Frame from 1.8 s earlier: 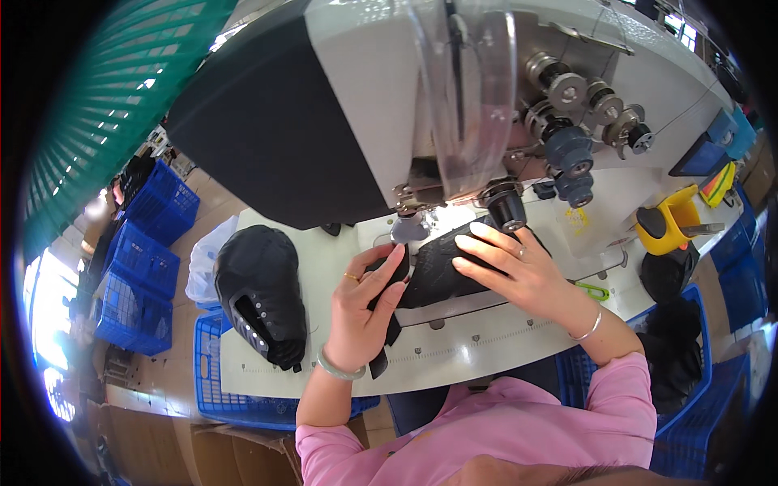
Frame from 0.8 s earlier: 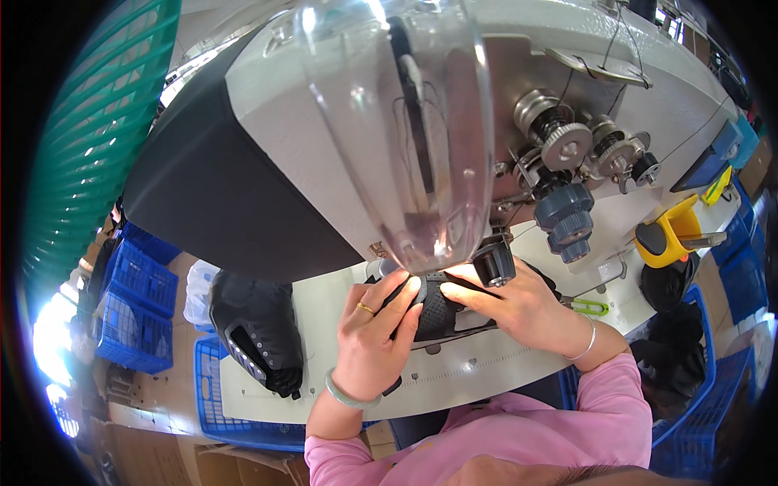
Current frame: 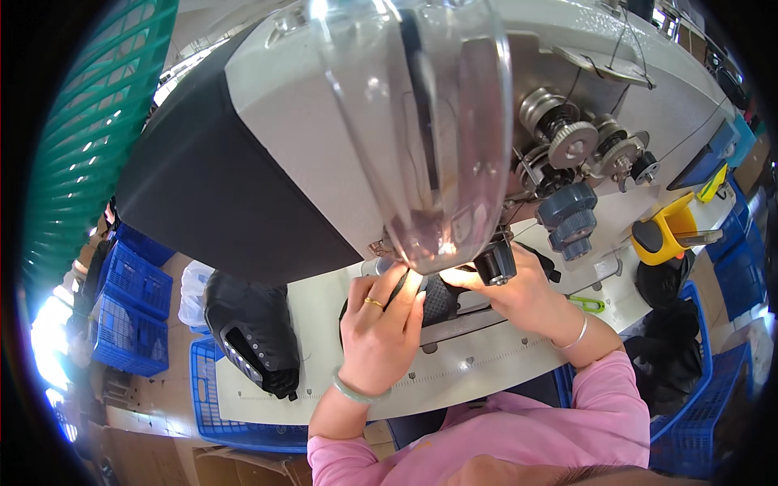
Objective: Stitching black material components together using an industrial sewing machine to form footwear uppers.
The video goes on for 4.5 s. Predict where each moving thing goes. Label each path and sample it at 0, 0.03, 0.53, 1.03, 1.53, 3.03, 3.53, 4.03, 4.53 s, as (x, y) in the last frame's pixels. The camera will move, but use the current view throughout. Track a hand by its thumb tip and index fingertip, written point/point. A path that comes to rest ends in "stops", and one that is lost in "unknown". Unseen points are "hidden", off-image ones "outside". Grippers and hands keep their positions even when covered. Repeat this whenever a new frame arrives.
black mesh shoe upper: (455, 292) (455, 292) (449, 298) (450, 292) (457, 271) (466, 283) (457, 271) (465, 291) (459, 266)
curved black trim strip: (399, 292) (399, 292) (395, 310) (398, 306) (396, 297) (419, 322) (443, 315) (429, 272) (450, 312)
left hand: (414, 298)/(417, 274) (415, 298)/(418, 274) (401, 296)/(406, 276) (406, 301)/(412, 282) (405, 291)/(409, 271) (375, 314)/(411, 280) (393, 310)/(415, 277) (396, 290)/(402, 268) (406, 302)/(418, 284)
right hand: (477, 286)/(453, 276) (478, 284)/(454, 275) (487, 289)/(448, 284) (479, 284)/(448, 279) (466, 296)/(447, 276) (457, 279)/(460, 258) (462, 295)/(444, 250) (467, 291)/(443, 287) (460, 310)/(447, 294)

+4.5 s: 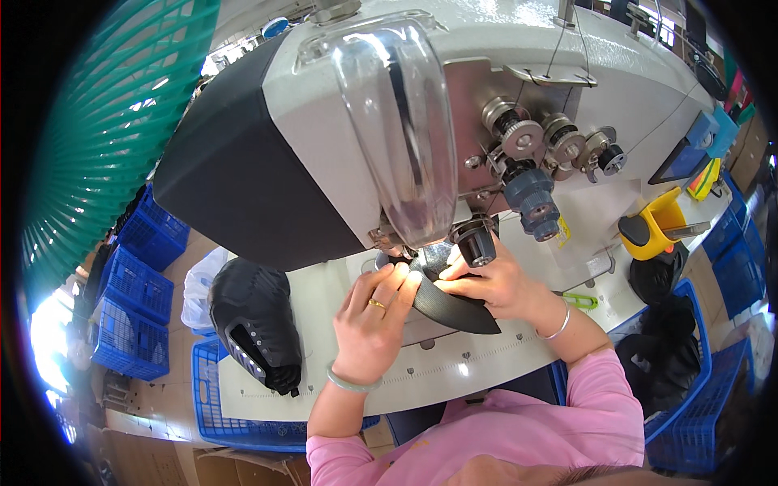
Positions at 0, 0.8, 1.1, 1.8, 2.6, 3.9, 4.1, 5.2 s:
black mesh shoe upper: (452, 262) (460, 257) (464, 256) (466, 251) (471, 254) (463, 267) (459, 268) (467, 275)
curved black trim strip: (445, 306) (439, 291) (436, 287) (434, 291) (435, 283) (431, 293) (430, 293) (433, 273)
right hand: (454, 305)/(441, 288) (452, 283)/(435, 273) (456, 282)/(434, 272) (451, 284)/(432, 271) (452, 295)/(429, 278) (450, 304)/(427, 285) (453, 302)/(428, 285) (438, 306)/(423, 276)

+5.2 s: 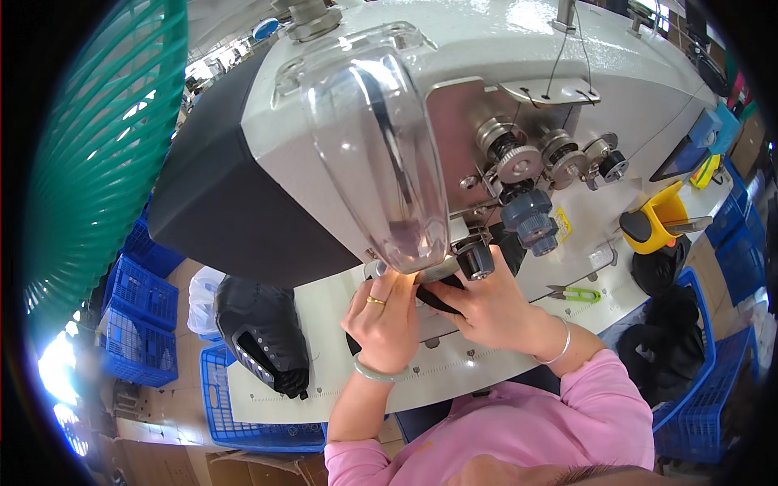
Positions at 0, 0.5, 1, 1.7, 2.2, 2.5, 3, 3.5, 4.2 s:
curved black trim strip: (435, 275) (437, 294) (431, 292) (429, 293) (432, 284) (430, 285) (429, 282) (423, 270) (427, 283)
right hand: (441, 306)/(425, 277) (456, 302)/(429, 287) (447, 307)/(434, 285) (453, 311)/(441, 291) (451, 304)/(444, 288) (456, 304)/(449, 291) (454, 304)/(449, 292) (450, 304)/(431, 281) (458, 297)/(437, 278)

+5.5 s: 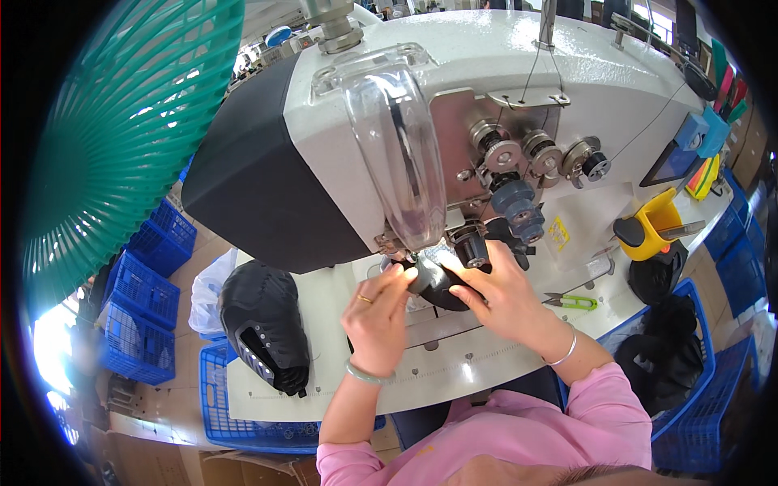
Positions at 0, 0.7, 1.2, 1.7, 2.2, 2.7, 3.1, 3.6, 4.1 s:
black mesh shoe upper: (469, 275) (480, 274) (482, 275) (478, 277) (477, 274) (473, 270) (474, 267) (465, 261) (449, 255)
curved black trim strip: (423, 273) (417, 275) (418, 272) (413, 264) (416, 265) (410, 265) (411, 264) (413, 262) (413, 255)
left hand: (406, 297)/(412, 276) (401, 295)/(411, 274) (404, 291)/(411, 277) (401, 283)/(401, 270) (404, 283)/(407, 272) (402, 274)/(407, 264) (403, 277)/(406, 269) (410, 276)/(409, 266) (401, 292)/(405, 264)
right hand: (455, 294)/(450, 264) (446, 293)/(442, 261) (445, 295)/(436, 256) (444, 288)/(437, 255) (437, 287)/(435, 254) (436, 276)/(451, 268) (439, 264)/(453, 250) (437, 252)/(426, 229) (458, 279)/(440, 254)

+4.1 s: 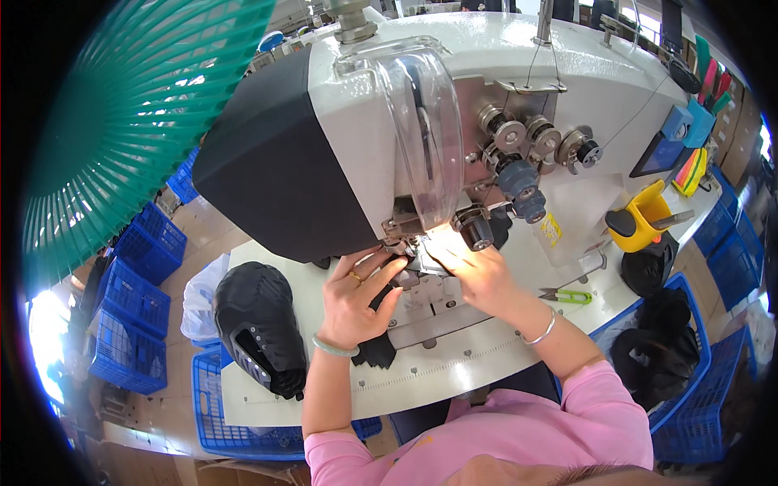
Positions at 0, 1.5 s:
left hand: (397, 290)/(402, 262) (377, 223)/(370, 206)
right hand: (453, 277)/(436, 252) (458, 233)/(441, 208)

